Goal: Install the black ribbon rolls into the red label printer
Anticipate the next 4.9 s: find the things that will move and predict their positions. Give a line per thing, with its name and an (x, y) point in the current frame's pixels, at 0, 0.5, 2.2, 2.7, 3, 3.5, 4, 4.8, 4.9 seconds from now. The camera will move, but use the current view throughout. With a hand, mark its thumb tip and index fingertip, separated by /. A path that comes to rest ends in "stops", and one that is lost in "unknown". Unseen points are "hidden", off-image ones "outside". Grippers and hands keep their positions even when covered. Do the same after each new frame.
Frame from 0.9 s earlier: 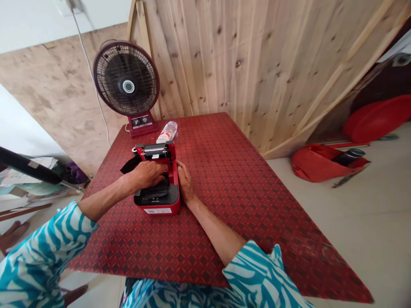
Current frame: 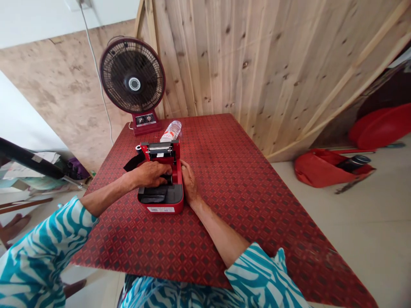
black ribbon roll with white core: (163, 178) (95, 151) (139, 145) stops
black ribbon roll with white core: (139, 151) (139, 151) (139, 151) (135, 154) (123, 165) (140, 168) (144, 173) (155, 168) (160, 169)
left hand: (163, 181)/(170, 176) (99, 157)/(97, 147) (137, 152)/(144, 150) (130, 155)/(132, 148) (117, 165)/(125, 156) (142, 172)/(143, 159) (139, 165)/(148, 159) (154, 175)/(158, 154) (160, 176)/(164, 162)

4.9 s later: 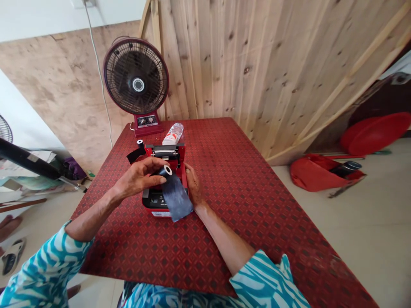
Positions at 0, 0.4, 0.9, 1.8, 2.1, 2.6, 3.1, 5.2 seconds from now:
black ribbon roll with white core: (165, 173) (166, 178) stops
left hand: (166, 180)/(169, 165) (171, 183)/(174, 174) (172, 183)/(177, 183) (166, 203)/(169, 203) (165, 211)/(171, 210) (163, 215)/(171, 214) (160, 216)/(169, 214) (151, 195)/(151, 169)
right hand: (188, 168)/(180, 163) (188, 168)/(181, 163) (188, 169)/(180, 163) (188, 169)/(181, 164) (188, 169)/(181, 163) (188, 161)/(180, 163) (189, 151)/(183, 148) unknown

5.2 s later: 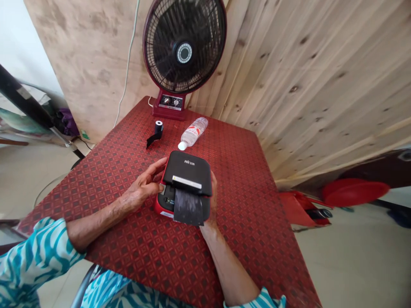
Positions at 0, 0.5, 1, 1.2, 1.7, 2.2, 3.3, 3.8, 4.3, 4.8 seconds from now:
red label printer with black lid: (185, 188) (185, 183) (181, 182) (179, 182) (176, 181) (177, 182) stops
black ribbon roll with white core: (182, 177) (182, 177) (183, 177) (180, 174) (182, 171) (186, 169) (164, 122) (175, 130) stops
left hand: (163, 189)/(169, 159) (162, 188)/(170, 162) (183, 182)/(189, 179) (178, 175)/(183, 170) (178, 174)/(185, 167) (178, 178)/(186, 166) (165, 123)/(165, 117) (172, 134)/(174, 131) (158, 132)/(157, 117) (152, 125)/(154, 121)

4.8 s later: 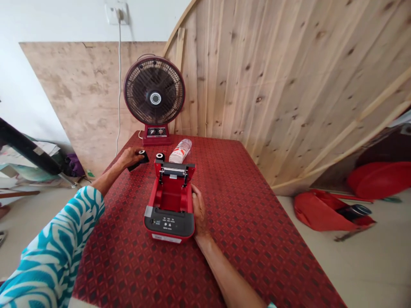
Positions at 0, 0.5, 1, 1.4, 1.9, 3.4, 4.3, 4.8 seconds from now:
black ribbon roll with white core: (143, 156) (163, 189) (176, 200) (176, 202) (173, 201) (169, 198) stops
left hand: (142, 156)/(144, 152) (160, 193)/(165, 185) (178, 195)/(177, 199) (178, 193)/(181, 192) (168, 197)/(171, 191) (162, 243)/(169, 244) (154, 241)/(162, 239) (154, 243)/(162, 243)
right hand: (195, 195)/(188, 185) (193, 192)/(187, 183) (192, 192)/(186, 182) (192, 192)/(187, 181) (193, 193)/(187, 183) (202, 180)/(196, 172) (200, 183)/(190, 177) (191, 196)/(189, 192)

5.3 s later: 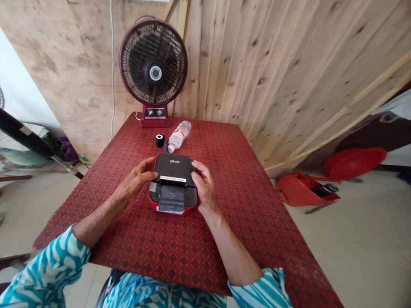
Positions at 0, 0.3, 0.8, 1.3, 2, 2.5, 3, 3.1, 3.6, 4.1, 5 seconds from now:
black ribbon roll with white core: (173, 175) (173, 175) (173, 175) (173, 175) (173, 175) (173, 175) (173, 172) (173, 173) (149, 154) (135, 140) hidden
left hand: (160, 173)/(159, 157) (160, 175)/(162, 158) (157, 175)/(159, 160) (155, 182)/(159, 162) (154, 185)/(158, 162) (156, 177)/(160, 164) (171, 174)/(174, 169) (171, 173)/(174, 169) (149, 165)/(152, 152) (139, 146)/(132, 139) (159, 146)/(160, 134)

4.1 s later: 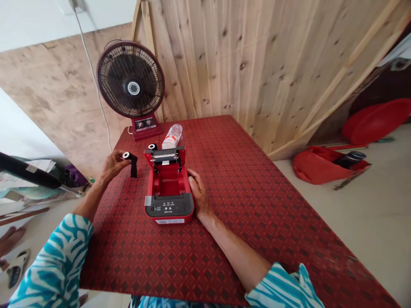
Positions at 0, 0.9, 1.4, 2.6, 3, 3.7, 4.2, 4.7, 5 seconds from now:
black ribbon roll with white core: (152, 148) (152, 148) (130, 149) (165, 178) (166, 181) stops
left hand: (132, 162)/(126, 157) (153, 157)/(152, 145) (131, 149)/(130, 147) (171, 181)/(174, 172) (171, 185)/(175, 182) (169, 195)/(172, 196) (172, 201)/(174, 201) (170, 213)/(175, 211) (171, 221)/(177, 212)
right hand: (191, 177)/(185, 170) (193, 179)/(188, 173) (191, 178)/(185, 172) (189, 176)/(183, 168) (188, 176)/(183, 168) (189, 176)/(183, 168) (189, 176)/(183, 168) (189, 177)/(183, 169) (192, 151)/(186, 145)

